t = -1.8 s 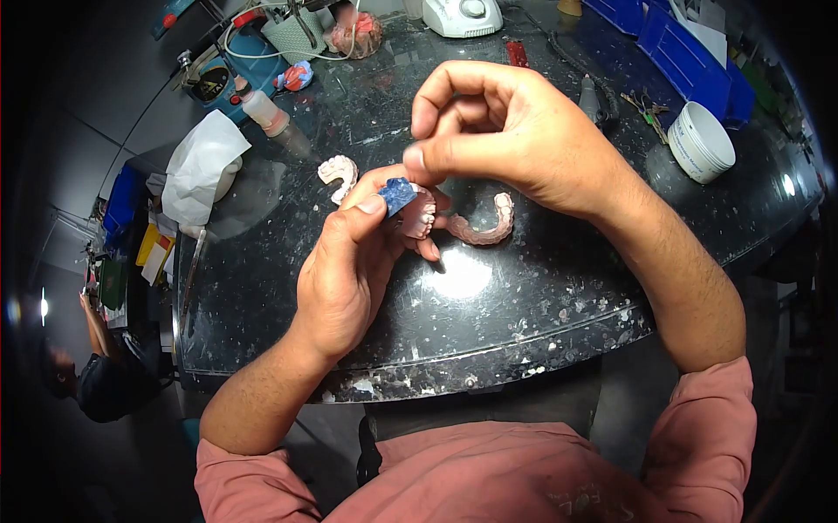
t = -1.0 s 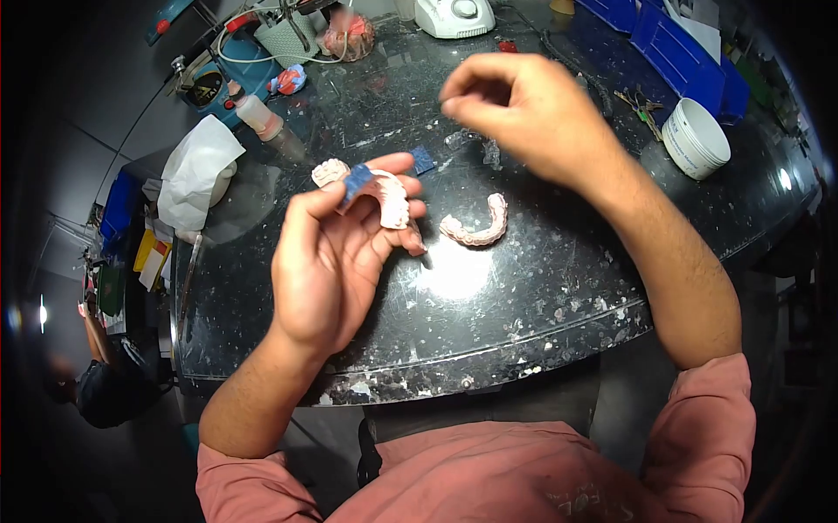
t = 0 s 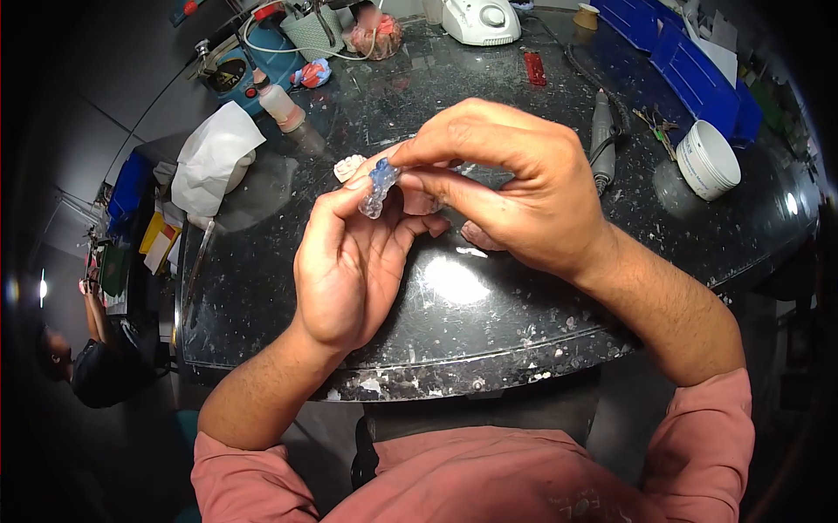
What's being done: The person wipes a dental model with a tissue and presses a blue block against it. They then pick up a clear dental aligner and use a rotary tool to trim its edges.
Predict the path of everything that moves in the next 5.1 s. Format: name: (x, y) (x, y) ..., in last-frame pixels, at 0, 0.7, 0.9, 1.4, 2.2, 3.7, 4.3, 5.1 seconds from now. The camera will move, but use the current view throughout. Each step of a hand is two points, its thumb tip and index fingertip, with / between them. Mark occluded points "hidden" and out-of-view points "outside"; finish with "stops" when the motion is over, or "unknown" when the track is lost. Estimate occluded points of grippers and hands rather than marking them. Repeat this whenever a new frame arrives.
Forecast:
pale pink dental arch model with white base: (415, 197) (419, 196) (400, 189) (384, 163) (392, 181) (436, 188) (415, 199) (430, 193)
small blue articulating paper strip: (382, 174) (386, 185) (382, 193) (353, 182) (366, 211) (392, 175) hidden hidden
clear dental aligner: (378, 191) (387, 193) (386, 191) (377, 165) (376, 198) (400, 178) (418, 177) (441, 177)
left hand: (343, 178)/(419, 157) (353, 183)/(430, 164) (411, 195)/(416, 140) (379, 182)/(382, 110) (410, 222)/(387, 122) (362, 164)/(433, 160) (363, 167)/(445, 172) (383, 175)/(442, 159)
right hand: (428, 178)/(405, 153) (440, 179)/(415, 158) (431, 183)/(421, 162) (414, 179)/(396, 158) (418, 188)/(385, 174) (441, 186)/(408, 150) (428, 203)/(415, 166) (442, 191)/(421, 160)

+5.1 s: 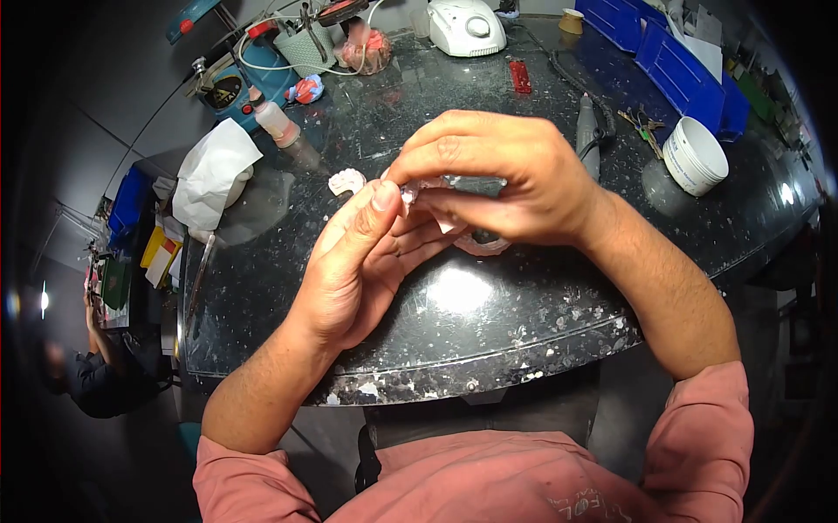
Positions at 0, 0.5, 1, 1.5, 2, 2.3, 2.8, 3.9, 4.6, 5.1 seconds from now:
pale pink dental arch model with white base: (416, 203) (403, 173) (409, 203) (381, 192) (386, 203) (410, 246) (401, 243) (378, 236) (381, 236) (391, 245)
small blue articulating paper strip: hidden (368, 163) (418, 212) (434, 145) (401, 194) (399, 198) (408, 193) (405, 204) (410, 209) (414, 220)
clear dental aligner: (426, 187) (476, 148) hidden hidden hidden hidden hidden (474, 156) (468, 171) (388, 218)
left hand: (372, 187)/(428, 170) (323, 165)/(409, 156) (431, 252)/(402, 175) (389, 205)/(396, 162) (376, 195)/(417, 184) (390, 193)/(437, 196) (381, 191)/(427, 194) (378, 197)/(422, 207) (360, 188)/(425, 210) (339, 169)/(436, 211)
right hand: (427, 200)/(405, 172) (478, 151)/(459, 134) (429, 192)/(411, 177) (444, 135)/(429, 119) (425, 194)/(421, 181) (423, 203)/(420, 188) (421, 203)/(415, 174) (488, 121)/(489, 112) (486, 164)/(487, 153) (413, 199)/(403, 188)

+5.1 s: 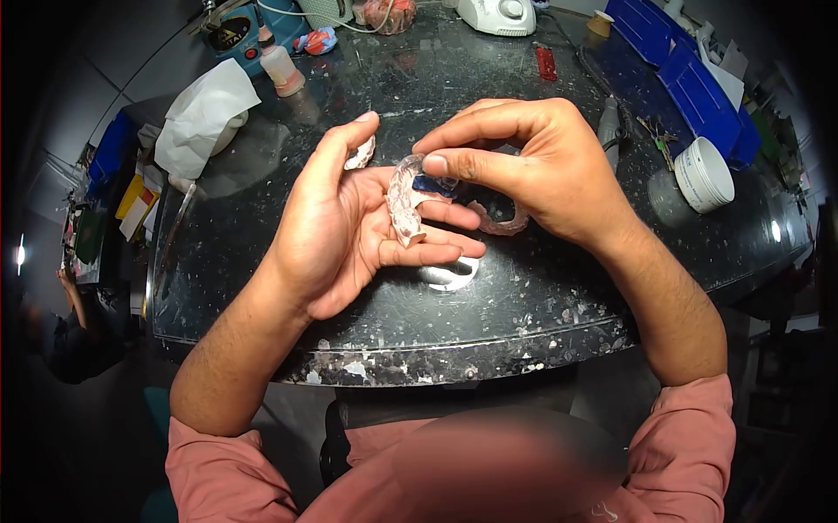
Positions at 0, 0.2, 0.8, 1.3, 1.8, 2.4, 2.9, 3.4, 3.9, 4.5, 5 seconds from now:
pale pink dental arch model with white base: (405, 209) (412, 214) (419, 136) (406, 166) (412, 163) (423, 128) (424, 162) (432, 164) (428, 146) (399, 144) (404, 155)
small blue articulating paper strip: (431, 186) (439, 192) (446, 145) (443, 152) (452, 152) (456, 141) (493, 164) (526, 187) (555, 209) (549, 202) (550, 185)
clear dental aligner: (409, 178) (408, 182) (419, 130) (405, 166) (410, 160) (429, 119) (466, 102) (496, 91) (519, 84) (509, 126) (509, 126)
pink horseshoe dental model: (500, 224) (500, 224) (500, 224) (500, 224) (500, 224) (500, 224) (500, 224) (500, 224) (500, 224) (504, 208) (505, 192)
left hand: (360, 115)/(458, 179) (370, 115)/(464, 184) (431, 150)/(448, 149) (371, 103)/(441, 180) (383, 108)/(453, 180) (331, 106)/(441, 122) (355, 119)/(468, 154) (395, 126)/(487, 169) (380, 137)/(461, 139) (406, 144)/(411, 129) (412, 196)/(451, 136)
right hand: (441, 161)/(429, 148) (441, 168)/(432, 154) (455, 119)/(446, 153) (446, 120)/(452, 175) (450, 102)/(462, 188) (486, 65)/(475, 170) (455, 171)/(431, 132) (448, 174)/(455, 140) (526, 95)/(518, 76) (556, 215)/(547, 184) (541, 176)/(537, 156)

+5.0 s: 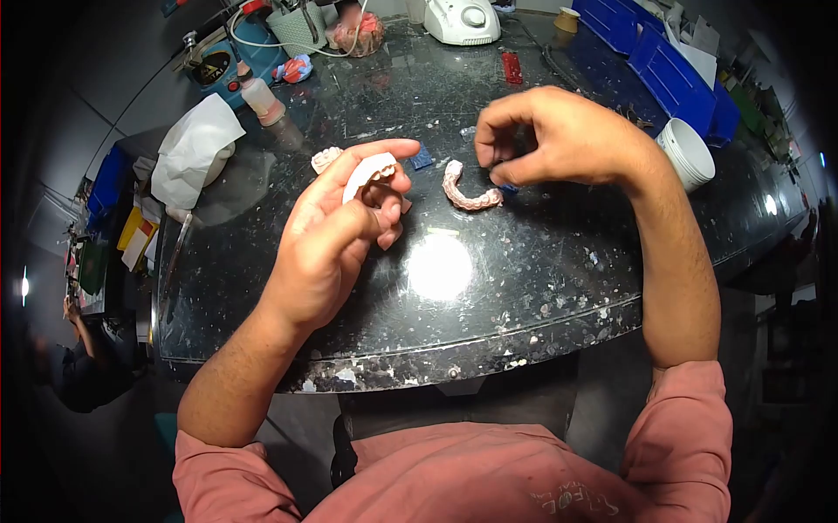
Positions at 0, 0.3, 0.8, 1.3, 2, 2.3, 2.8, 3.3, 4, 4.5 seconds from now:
pale pink dental arch model with white base: (367, 174) (362, 191) (351, 197) (345, 185) (374, 184) (373, 212) (370, 212) (367, 209) (354, 202) (374, 201)
small blue articulating paper strip: (508, 186) (490, 180) (454, 170) (402, 158) (399, 127) (385, 167) (384, 177) (383, 177) (369, 168) (367, 179)
clear dental aligner: (469, 133) (469, 133) hidden hidden hidden hidden hidden hidden (472, 125) (367, 224)
left hand: (374, 210)/(410, 152) (353, 162)/(410, 146) (414, 191)/(412, 176) (407, 190)/(402, 168) (336, 184)/(411, 158) (357, 172)/(408, 159) (355, 172)/(407, 162) (351, 174)/(410, 169) (340, 165)/(403, 171) (351, 165)/(404, 169)
right hand: (505, 178)/(500, 160) (509, 185)/(505, 170) (414, 150)/(421, 131) (431, 144)/(433, 123) (438, 103)/(444, 96) (410, 149)/(422, 138) (410, 158)/(390, 138) (427, 118)/(417, 119) (485, 123)/(492, 116) (401, 199)/(377, 170)

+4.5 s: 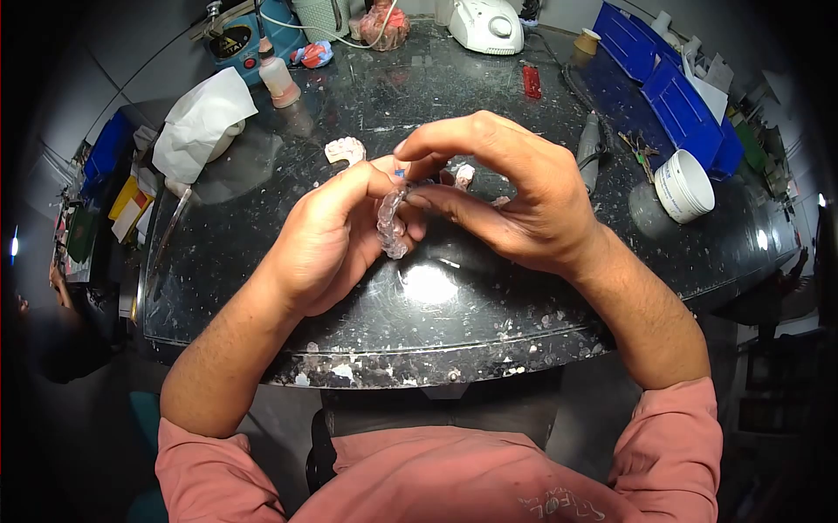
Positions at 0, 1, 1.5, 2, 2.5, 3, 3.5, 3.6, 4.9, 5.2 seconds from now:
pale pink dental arch model with white base: (395, 196) (396, 170) (420, 158) (415, 147) (446, 136) (426, 145) (454, 193) (456, 194) (391, 198) (391, 198)
small blue articulating paper strip: (399, 173) (414, 163) (431, 152) (447, 129) hidden hidden hidden hidden (296, 166) hidden
clear dental aligner: (392, 218) (414, 166) (430, 157) (410, 142) (434, 135) (429, 130) (465, 203) (467, 205) (556, 166) (422, 147)
left hand: (378, 157)/(428, 168) (428, 196)/(398, 91) (417, 187)/(418, 128) (415, 178)/(424, 135) (405, 171)/(441, 149) (355, 118)/(427, 140) (380, 131)/(447, 167) (378, 129)/(447, 165) (298, 131)/(289, 135) (394, 138)/(410, 115)
right hand: (429, 197)/(412, 165) (432, 180)/(429, 143) (445, 176)/(444, 138) (456, 139)/(443, 141) (473, 101)/(448, 161) (450, 128)/(459, 121) (448, 178)/(434, 142) (444, 178)/(431, 142) (544, 159)/(553, 138) (462, 136)/(442, 92)

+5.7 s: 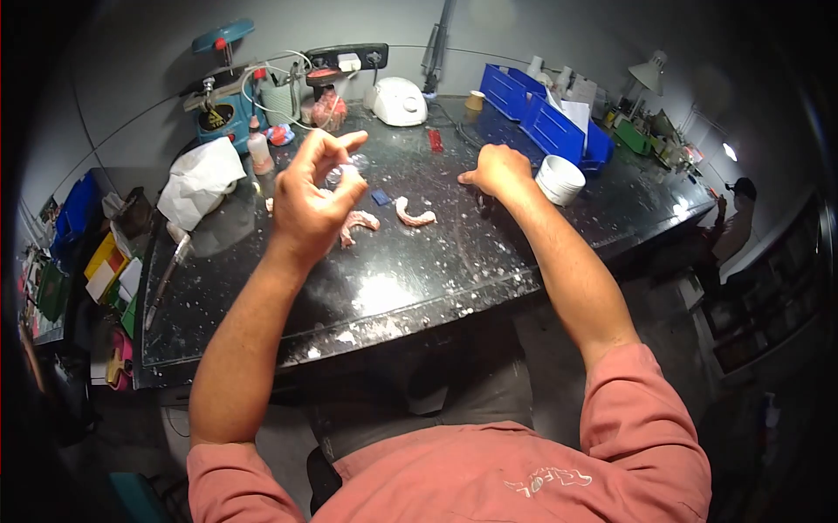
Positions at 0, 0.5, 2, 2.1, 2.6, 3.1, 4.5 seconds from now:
clear dental aligner: (343, 171) (349, 149) (353, 162) (356, 165) (355, 163) (356, 167) (367, 180)
gray rotary tool handpiece: (480, 174) (479, 190) (472, 104) (445, 100) (425, 104) (433, 109) (462, 116)
left hand: (358, 170)/(345, 166) (362, 165)/(352, 154) (370, 172)/(371, 148) (373, 173)/(372, 147) (373, 169)/(372, 150) (374, 174)/(371, 156) (382, 183)/(371, 160)
right hand: (466, 181)/(489, 166) (491, 201)/(484, 184) (439, 89)/(441, 90) (422, 92)/(426, 90) (406, 103)/(424, 92) (415, 104)/(425, 89) (434, 101)/(422, 90)

